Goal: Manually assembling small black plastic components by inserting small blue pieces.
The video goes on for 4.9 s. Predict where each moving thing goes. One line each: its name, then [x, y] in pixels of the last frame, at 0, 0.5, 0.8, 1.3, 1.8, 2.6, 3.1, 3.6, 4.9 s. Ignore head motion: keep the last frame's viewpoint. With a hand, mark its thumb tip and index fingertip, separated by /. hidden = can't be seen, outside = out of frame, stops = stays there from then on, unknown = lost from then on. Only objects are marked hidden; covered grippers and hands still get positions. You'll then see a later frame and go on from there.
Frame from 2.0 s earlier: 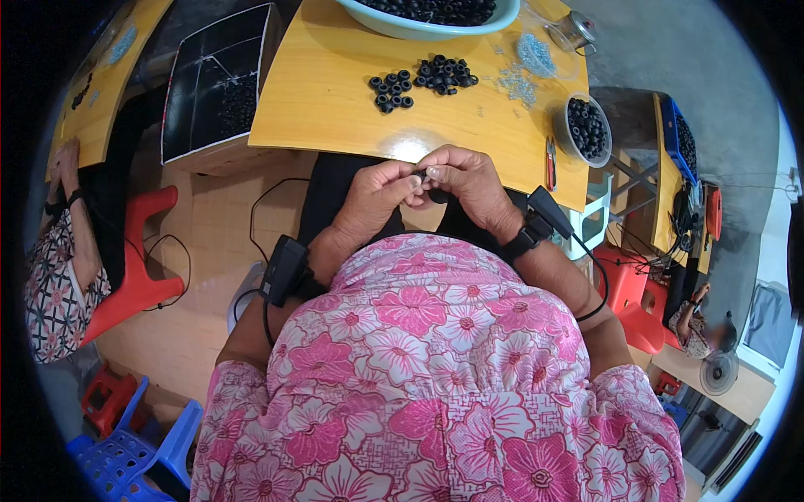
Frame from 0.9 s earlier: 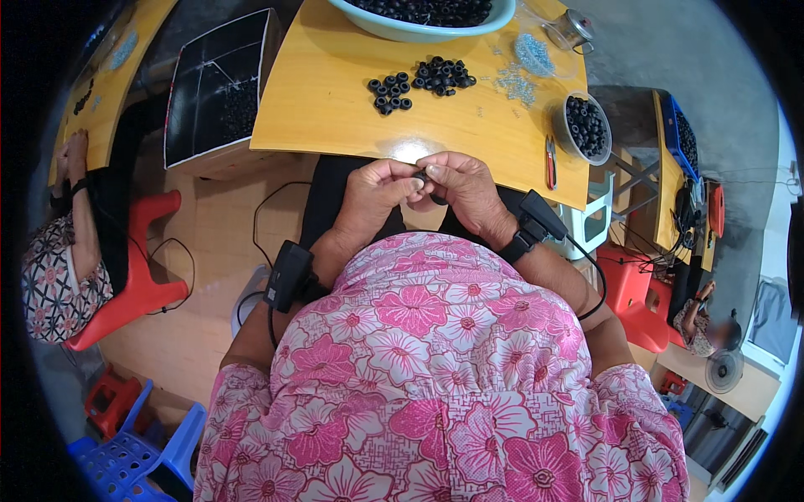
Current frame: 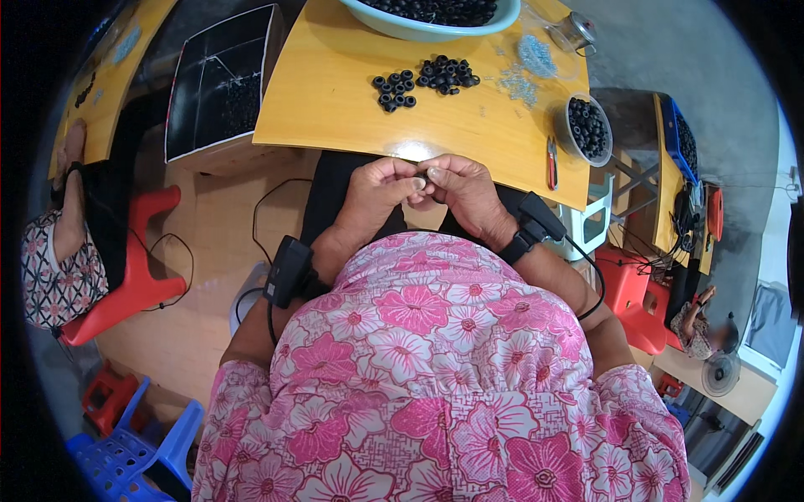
left hand: [415, 180]/[418, 175] [419, 185]/[421, 178] [419, 188]/[421, 179] [421, 194]/[423, 182] [423, 193]/[427, 172] [429, 192]/[432, 162] [426, 191]/[431, 167] [426, 190]/[432, 167] [416, 183]/[428, 167]
right hand: [433, 169]/[422, 169] [435, 173]/[424, 171] [437, 175]/[427, 180] [438, 178]/[424, 192] [435, 179]/[421, 187] [427, 189]/[418, 176] [424, 190]/[415, 176] [423, 187]/[416, 182] [588, 122]/[589, 117]

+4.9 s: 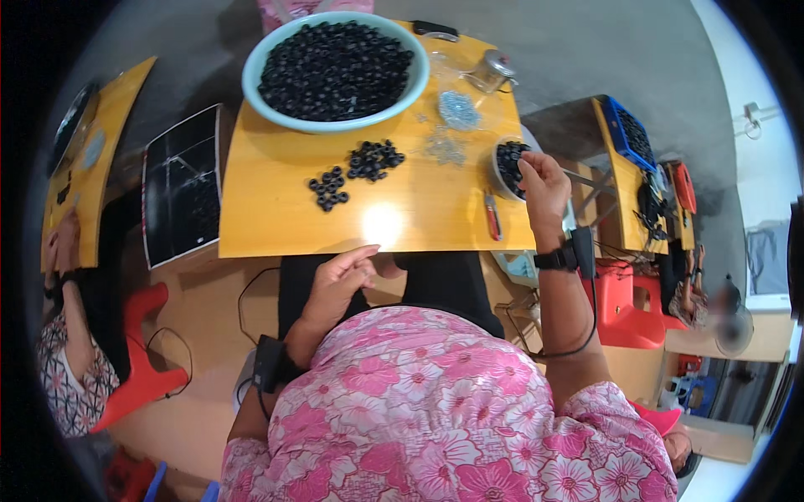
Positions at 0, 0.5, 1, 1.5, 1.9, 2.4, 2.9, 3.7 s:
black plastic ring: hidden [377, 177] [372, 183] [374, 199] [378, 210] [364, 260] [366, 261] [371, 260]
right hand: [521, 163]/[521, 156] [392, 185]/[391, 172] [378, 188]/[379, 181] [379, 207]/[377, 195] [382, 211]/[378, 205] [371, 259]/[366, 265] [411, 204]/[418, 201] [418, 203]/[422, 202]

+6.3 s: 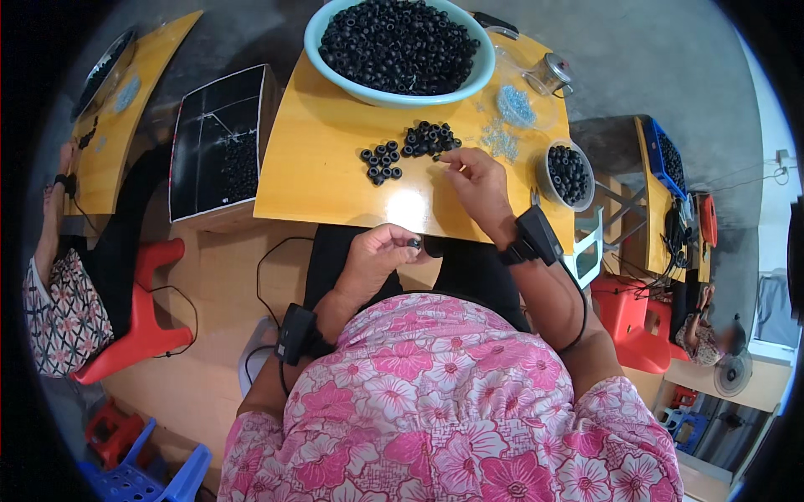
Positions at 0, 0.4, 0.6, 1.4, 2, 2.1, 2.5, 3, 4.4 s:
small black plastic insert: [437, 157] [438, 161] [439, 161] [430, 200] [422, 234] stops
right hand: [448, 173]/[445, 164] [444, 166]/[442, 161] [446, 164]/[443, 160] [447, 189]/[442, 182] [429, 232]/[420, 226] [429, 232]/[420, 225] [430, 234]/[420, 226] [428, 233]/[420, 228] [431, 238]/[421, 236]

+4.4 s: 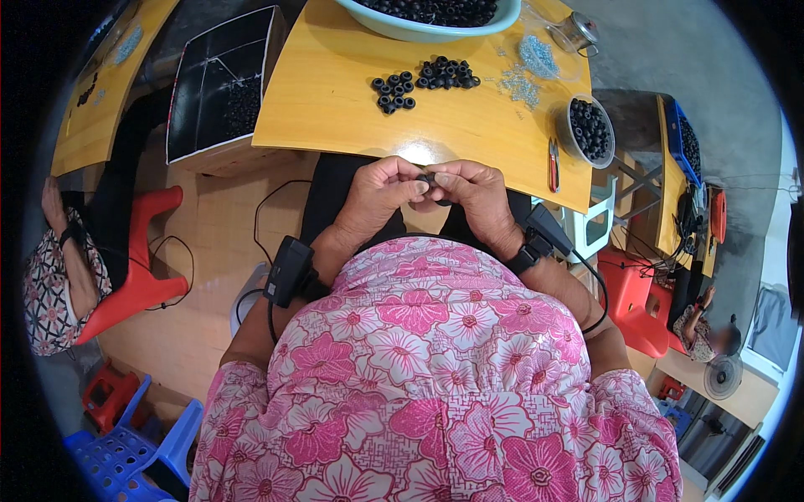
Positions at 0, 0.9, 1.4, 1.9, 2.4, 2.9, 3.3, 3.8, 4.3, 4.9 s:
left hand: [422, 185]/[424, 180] [421, 187]/[423, 182] [421, 190]/[423, 184] [422, 196]/[426, 187] [425, 199]/[431, 185] [431, 202]/[433, 170] [431, 201]/[434, 170] stops
right hand: [441, 175]/[430, 173] [436, 177]/[426, 175] [436, 179]/[426, 178] [438, 186]/[426, 188] [439, 187]/[425, 194] [428, 192]/[417, 186] [426, 193]/[418, 185] [428, 195]/[420, 189] [428, 196]/[420, 193] [445, 185]/[424, 189]

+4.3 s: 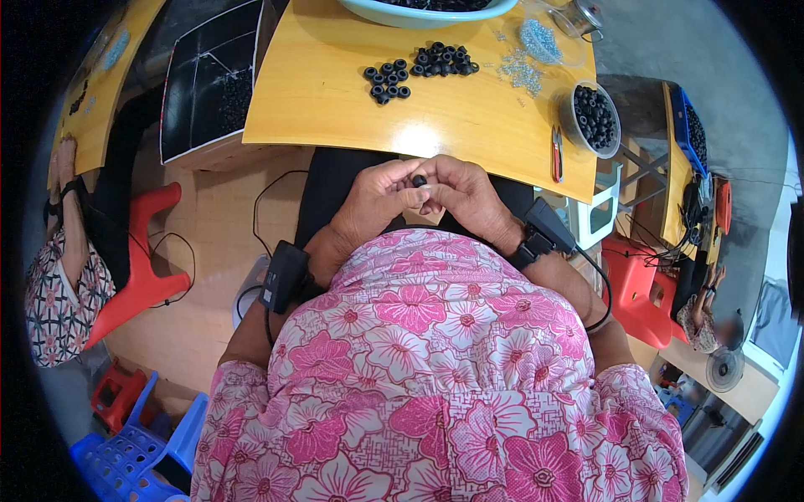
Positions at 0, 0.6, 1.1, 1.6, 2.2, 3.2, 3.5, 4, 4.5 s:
left hand: [426, 195]/[434, 167] [423, 193]/[429, 174] [421, 196]/[426, 182] [421, 191]/[427, 180] [420, 190]/[424, 178] [420, 188]/[417, 177] [422, 191]/[421, 177] [420, 192]/[420, 177] [426, 195]/[431, 161]
right hand: [426, 188]/[417, 185] [442, 177]/[421, 182] [440, 184]/[427, 190] [437, 183]/[434, 179] [437, 177]/[429, 175] [436, 175]/[428, 173] [438, 175]/[430, 177] [439, 180]/[420, 188] [430, 187]/[420, 182]

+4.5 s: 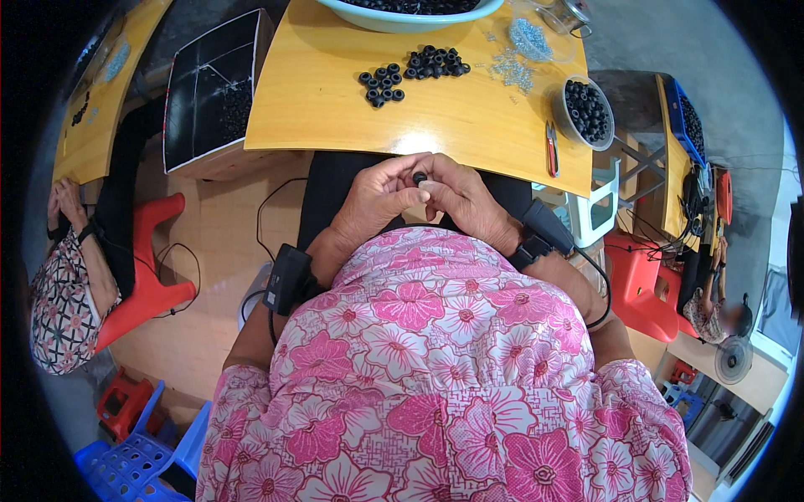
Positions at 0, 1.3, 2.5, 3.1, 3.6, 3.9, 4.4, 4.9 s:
black plastic ring: [420, 178] [417, 177] [484, 132] [586, 119] [601, 117] hidden hidden hidden
left hand: [423, 194]/[428, 161] [421, 187]/[429, 166] [405, 174]/[414, 158] [403, 172]/[411, 156] [403, 171]/[408, 155] [403, 170]/[410, 155] [409, 173]/[417, 159] [413, 176]/[423, 158]
right hand: [426, 185]/[417, 181] [421, 185]/[415, 176] [497, 137]/[483, 134] [601, 125]/[577, 115] [614, 124]/[592, 115] [609, 130]/[605, 130] [590, 123]/[588, 117] [423, 112]/[419, 96]

